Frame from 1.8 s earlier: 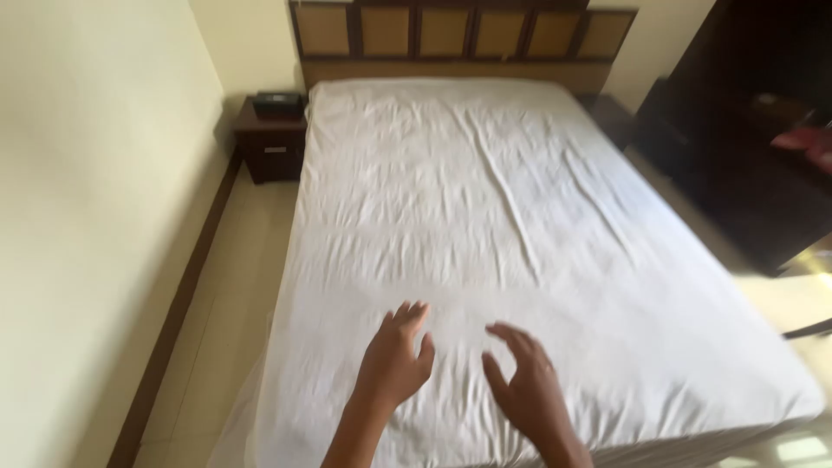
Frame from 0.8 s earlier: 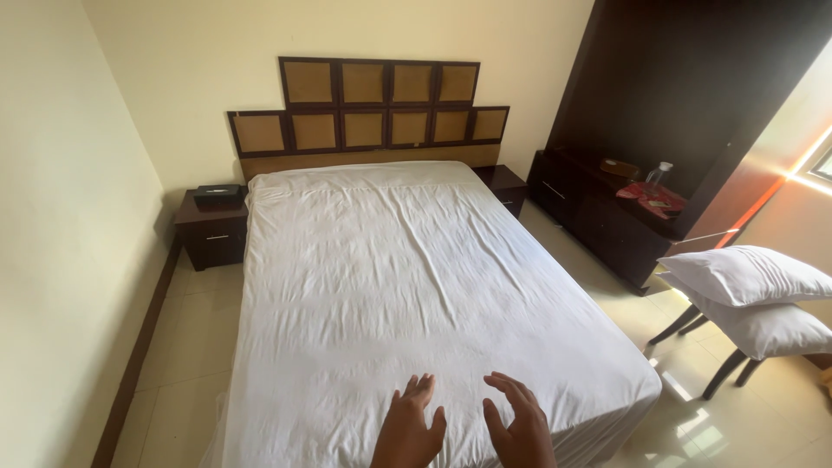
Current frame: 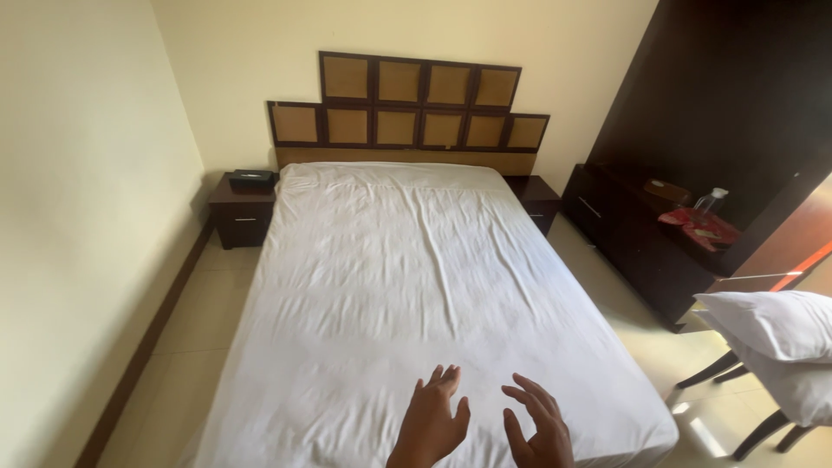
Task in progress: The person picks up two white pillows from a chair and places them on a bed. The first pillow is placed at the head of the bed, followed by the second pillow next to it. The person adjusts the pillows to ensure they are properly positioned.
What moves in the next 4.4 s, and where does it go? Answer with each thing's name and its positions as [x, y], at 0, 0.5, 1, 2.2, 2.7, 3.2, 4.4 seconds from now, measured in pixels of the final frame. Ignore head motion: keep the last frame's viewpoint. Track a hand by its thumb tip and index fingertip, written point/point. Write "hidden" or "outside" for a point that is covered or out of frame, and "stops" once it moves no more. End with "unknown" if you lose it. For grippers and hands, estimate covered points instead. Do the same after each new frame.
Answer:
left hand: [462, 401]/[454, 369] [559, 385]/[544, 357] [614, 382]/[600, 356] outside/[825, 403] outside outside outside
right hand: [508, 412]/[506, 391] [600, 389]/[593, 372] [650, 402]/[656, 372] outside outside outside outside

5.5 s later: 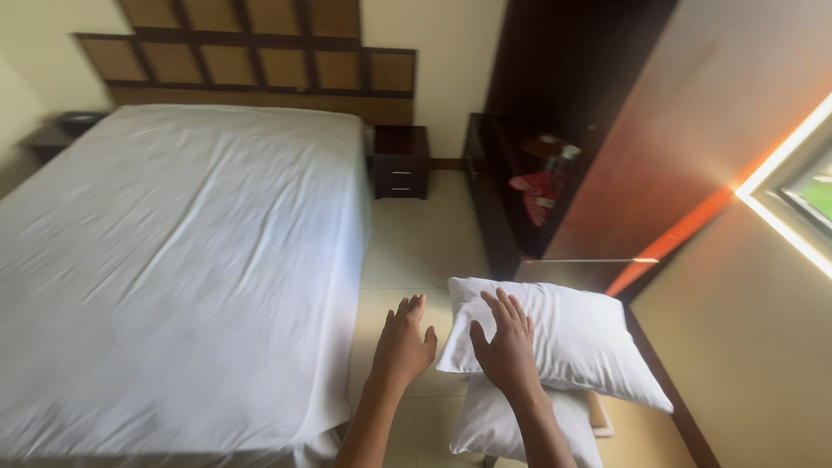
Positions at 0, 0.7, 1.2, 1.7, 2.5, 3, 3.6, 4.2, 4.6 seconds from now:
left hand: [429, 330]/[418, 296] [354, 357]/[336, 319] [390, 335]/[374, 301] [509, 301]/[489, 274] [542, 284]/[526, 257] [540, 287]/[524, 262] [562, 290]/[544, 270] [533, 314]/[522, 294] [522, 331]/[524, 301]
right hand: [475, 326]/[485, 294] [401, 348]/[408, 312] [437, 329]/[442, 296] [552, 291]/[553, 260] [595, 284]/[599, 258] [605, 290]/[606, 259] [606, 289]/[600, 261] [585, 321]/[575, 294] [586, 348]/[578, 302]

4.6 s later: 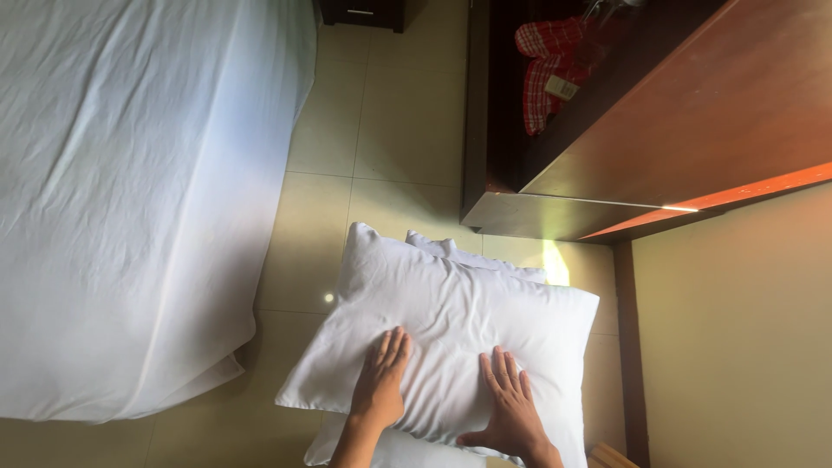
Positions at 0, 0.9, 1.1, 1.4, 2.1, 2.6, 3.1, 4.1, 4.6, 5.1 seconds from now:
white pillow: [449, 341] [447, 345] [447, 345] [445, 355] [456, 370] [466, 377] [461, 378] [462, 370] [470, 358] [471, 352]
left hand: [387, 385]/[404, 336] [405, 401]/[411, 355] [406, 389]/[408, 356] [411, 380]/[411, 349] [413, 344]/[411, 343] [410, 363]/[417, 333] [413, 443]/[417, 346] [422, 398]/[419, 356] [440, 379]/[442, 365] [416, 385]/[421, 376]
right hand: [461, 447]/[486, 351] [480, 431]/[487, 354] [490, 420]/[488, 365] [495, 413]/[492, 360] [506, 340]/[493, 334] [497, 449]/[505, 355] [491, 442]/[493, 351] [477, 408]/[491, 354] unknown

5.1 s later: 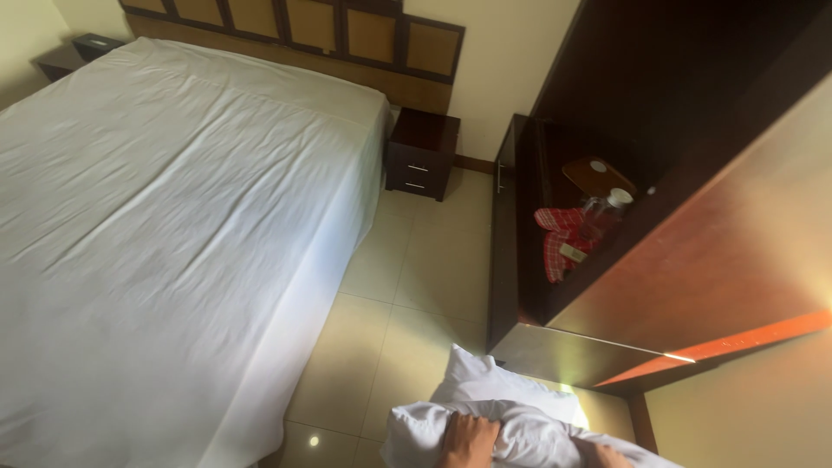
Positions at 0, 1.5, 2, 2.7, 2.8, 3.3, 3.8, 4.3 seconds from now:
white pillow: [517, 439] [138, 399] [133, 372] [130, 370] [131, 365] [127, 328] [130, 336] [139, 339]
left hand: [484, 446]/[488, 438] [126, 448]/[103, 437] [134, 424]/[87, 397] [136, 409]/[104, 395] [117, 413]/[98, 392] [111, 357]/[79, 353] [143, 387]/[77, 368] [138, 391]/[98, 378]
right hand: [579, 454]/[570, 423] [171, 386]/[141, 375] [172, 362]/[140, 333] [163, 358]/[141, 334] [156, 354]/[137, 330] [145, 315]/[121, 293] [166, 327]/[118, 303] [168, 326]/[126, 304]

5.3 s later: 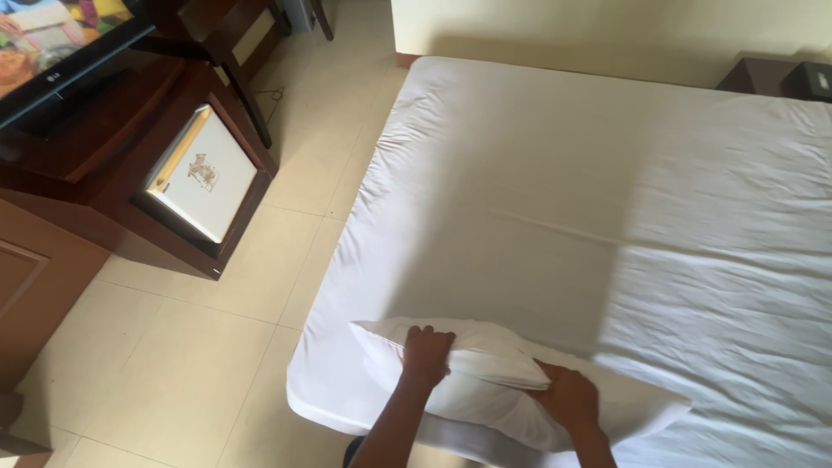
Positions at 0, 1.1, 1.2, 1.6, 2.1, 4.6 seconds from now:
white pillow: [501, 383] [519, 412] [517, 410] [516, 405] [529, 406] outside
left hand: [446, 372]/[447, 346] [469, 437]/[472, 387] [467, 439]/[470, 387] [470, 431]/[474, 377] [483, 421]/[478, 381] outside/[598, 453]
right hand: [519, 388]/[530, 359] [542, 452]/[554, 392] [538, 451]/[553, 392] [539, 445]/[555, 390] outside/[562, 431] unknown

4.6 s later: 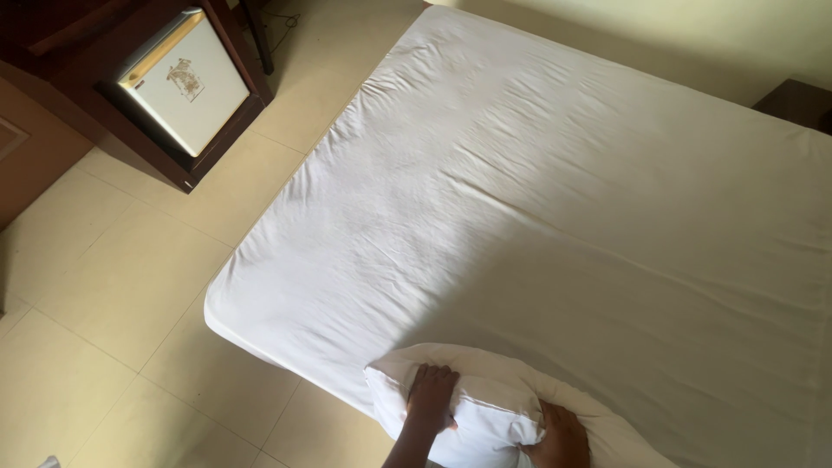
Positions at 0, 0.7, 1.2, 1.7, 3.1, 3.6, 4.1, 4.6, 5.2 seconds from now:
white pillow: [494, 413] [533, 436] outside outside outside outside outside outside outside
left hand: [455, 429]/[455, 375] [489, 423]/[490, 386] outside/[597, 436] outside/[590, 459] outside/[583, 434] outside/[590, 457] outside outside outside

